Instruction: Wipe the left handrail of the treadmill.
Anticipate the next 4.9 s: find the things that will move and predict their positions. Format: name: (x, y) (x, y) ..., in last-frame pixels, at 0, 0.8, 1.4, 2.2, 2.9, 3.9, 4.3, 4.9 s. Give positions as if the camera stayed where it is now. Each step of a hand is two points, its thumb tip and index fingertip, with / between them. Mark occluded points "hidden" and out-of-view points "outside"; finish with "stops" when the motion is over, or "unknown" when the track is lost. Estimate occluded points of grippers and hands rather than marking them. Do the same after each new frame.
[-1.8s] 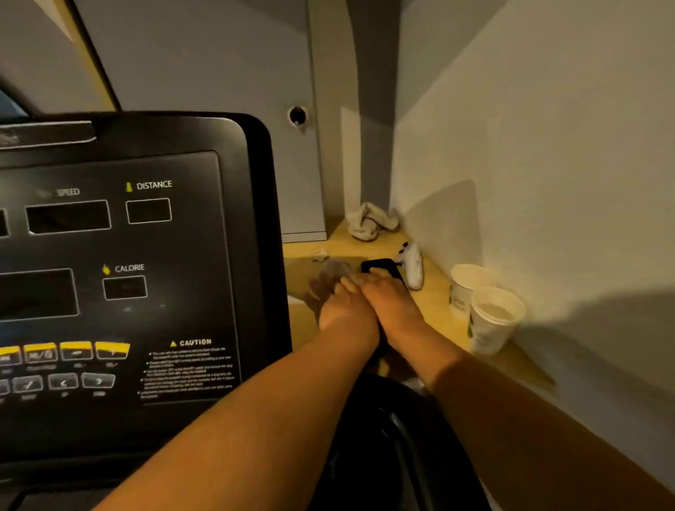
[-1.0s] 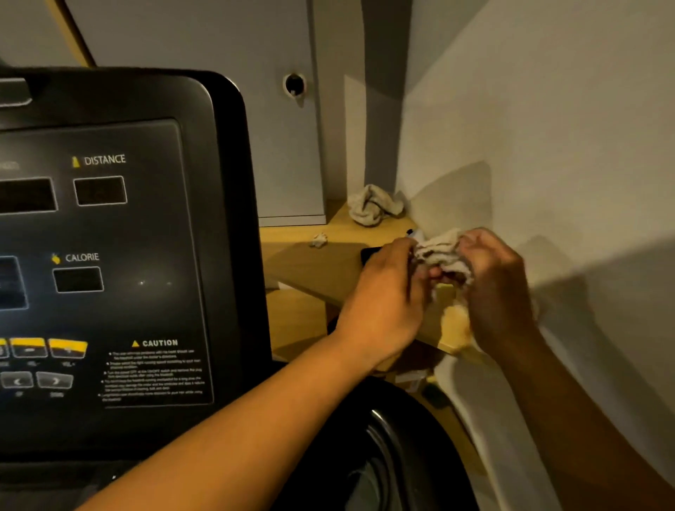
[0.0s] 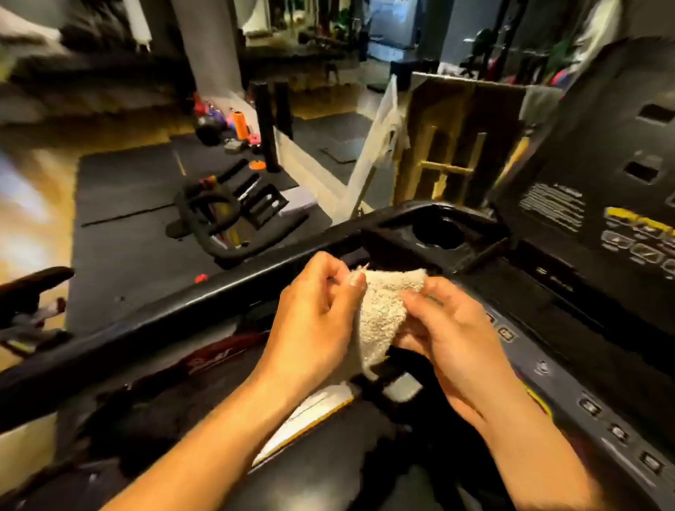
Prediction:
small off-white towel: (380, 311) outside outside outside (13, 373) outside outside outside
left hand: (368, 275)/(354, 289) outside outside outside outside outside outside outside
right hand: (401, 294)/(392, 285) outside (2, 382)/outside outside (30, 401)/(38, 370) outside outside outside

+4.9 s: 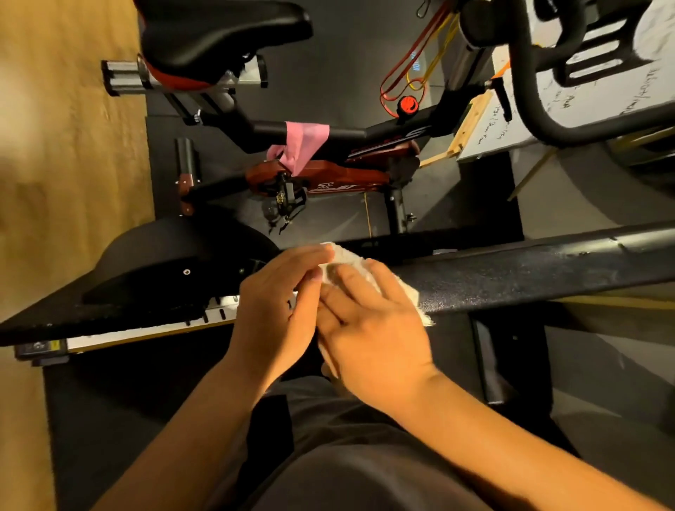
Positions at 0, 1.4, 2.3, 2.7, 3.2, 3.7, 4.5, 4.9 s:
small off-white towel: (364, 279) (405, 334) (470, 333) (587, 289) outside outside (553, 286) (438, 297)
left hand: (313, 266)/(327, 248) (377, 295)/(417, 286) (460, 314)/(455, 281) (409, 329)/(431, 297) (406, 322)/(425, 292) (411, 323)/(426, 297) (585, 259)/(552, 244) (467, 263)/(460, 275)
right hand: (339, 315)/(330, 298) (443, 323)/(461, 318) (480, 352)/(516, 309) (573, 307)/(571, 286) (653, 281)/(661, 268) outside (665, 304)/(666, 269) (556, 328)/(548, 290)

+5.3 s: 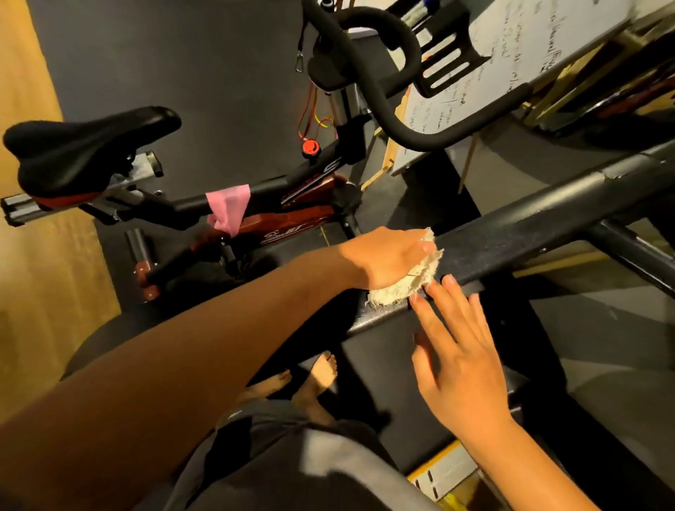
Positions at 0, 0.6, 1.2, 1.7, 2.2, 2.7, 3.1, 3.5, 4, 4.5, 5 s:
small off-white towel: (407, 276) (272, 344) (281, 324) (420, 266) (547, 234) (624, 225) (493, 286) (548, 268) (558, 239) (445, 322) (546, 234)
left hand: (436, 242)/(436, 243) (293, 302)/(314, 294) (296, 316)/(326, 280) (406, 306)/(429, 259) (509, 275)/(554, 233) (440, 303)/(481, 247) (453, 308)/(486, 251) (439, 302)/(483, 251) (455, 288)/(482, 248) (455, 284)/(469, 245) (448, 287)/(470, 245)
right hand: (424, 341)/(415, 292) (403, 355)/(413, 293) (355, 336)/(374, 292) (517, 323)/(517, 286) (561, 298)/(568, 264) (577, 240)/(597, 214) (481, 284)/(534, 272) (520, 268)/(544, 261) (570, 242)/(571, 251) (433, 309)/(463, 304) (553, 251)/(553, 252)

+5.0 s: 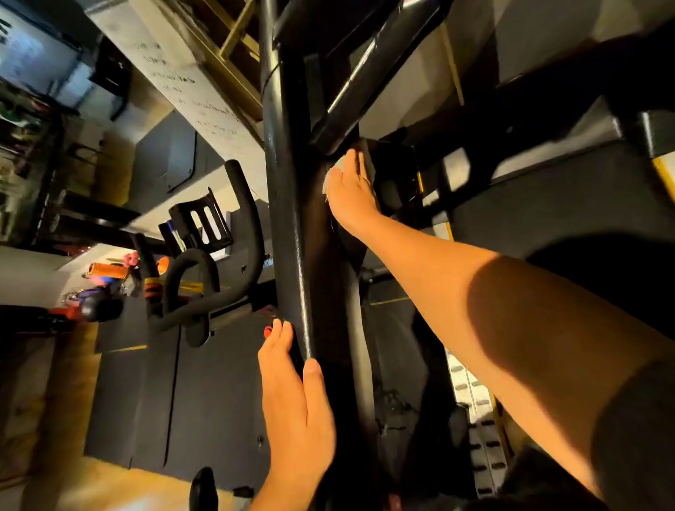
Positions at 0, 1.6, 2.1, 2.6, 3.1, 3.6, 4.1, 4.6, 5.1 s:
small off-white towel: (333, 176) hidden (341, 347) (331, 484) (313, 243) (296, 242) (290, 233) (300, 436) (339, 507)
left hand: (307, 360)/(280, 319) (293, 352)/(287, 313) (291, 352)/(285, 314) (284, 356)/(281, 319) (257, 368)/(257, 338) (249, 376)/(251, 355) (234, 384)/(241, 364) (215, 482)/(237, 461) (234, 500)/(244, 481)

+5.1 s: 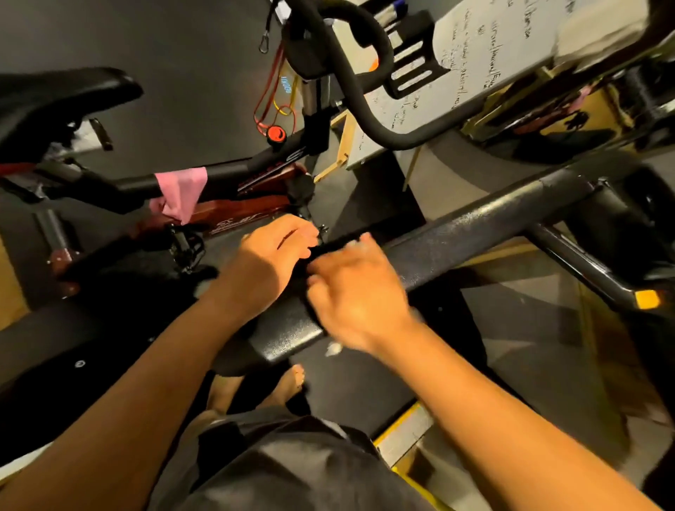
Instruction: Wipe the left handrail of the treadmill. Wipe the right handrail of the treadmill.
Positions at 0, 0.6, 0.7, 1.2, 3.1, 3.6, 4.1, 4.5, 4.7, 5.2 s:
small off-white towel: (337, 332) (446, 250) (406, 282) (478, 236) hidden hidden (486, 214) (520, 207) (472, 249) (571, 175)
left hand: (313, 232)/(330, 236) (380, 238)/(388, 216) (398, 239)/(409, 205) (486, 225)/(474, 222) unknown
right hand: (311, 288)/(316, 293) (443, 214)/(431, 221) (407, 243)/(383, 229) (524, 270)/(515, 237) (526, 254)/(523, 214) (533, 260)/(526, 216) (528, 254)/(524, 211) (586, 222)/(577, 196) (515, 203)/(510, 180) (581, 189)/(580, 174)

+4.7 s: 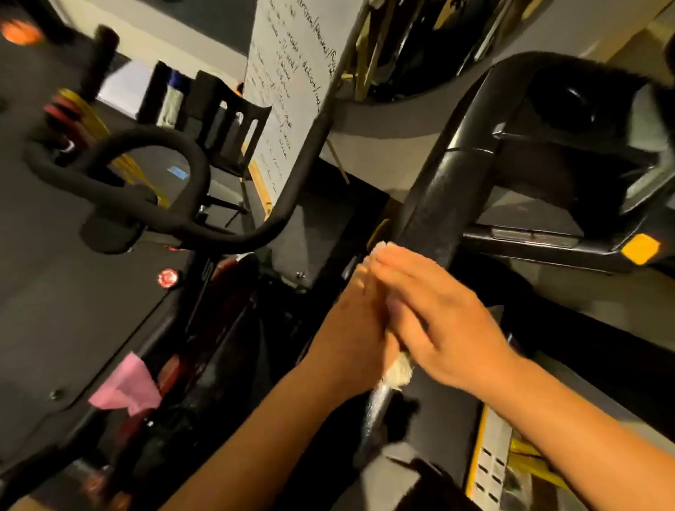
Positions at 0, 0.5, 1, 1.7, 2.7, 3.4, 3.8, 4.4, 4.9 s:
small off-white towel: (394, 353) (447, 188) (481, 148) (503, 152) (511, 172) (497, 235) (494, 214) (579, 226) (591, 232)
left hand: (395, 308)/(389, 258) (461, 266)/(451, 202) (439, 316)/(426, 249) (442, 279)/(443, 227) (439, 250)/(449, 205) (456, 256)/(453, 220) (456, 256)/(450, 218) (458, 250)/(452, 230) (459, 253)/(453, 209)
right hand: (398, 294)/(377, 261) (463, 222)/(452, 193) (480, 171)/(491, 157) (478, 182)/(472, 174) (507, 200)/(504, 177) (520, 270)/(513, 264) (485, 258)/(480, 248) (610, 230)/(578, 222) (640, 258)/(599, 246)

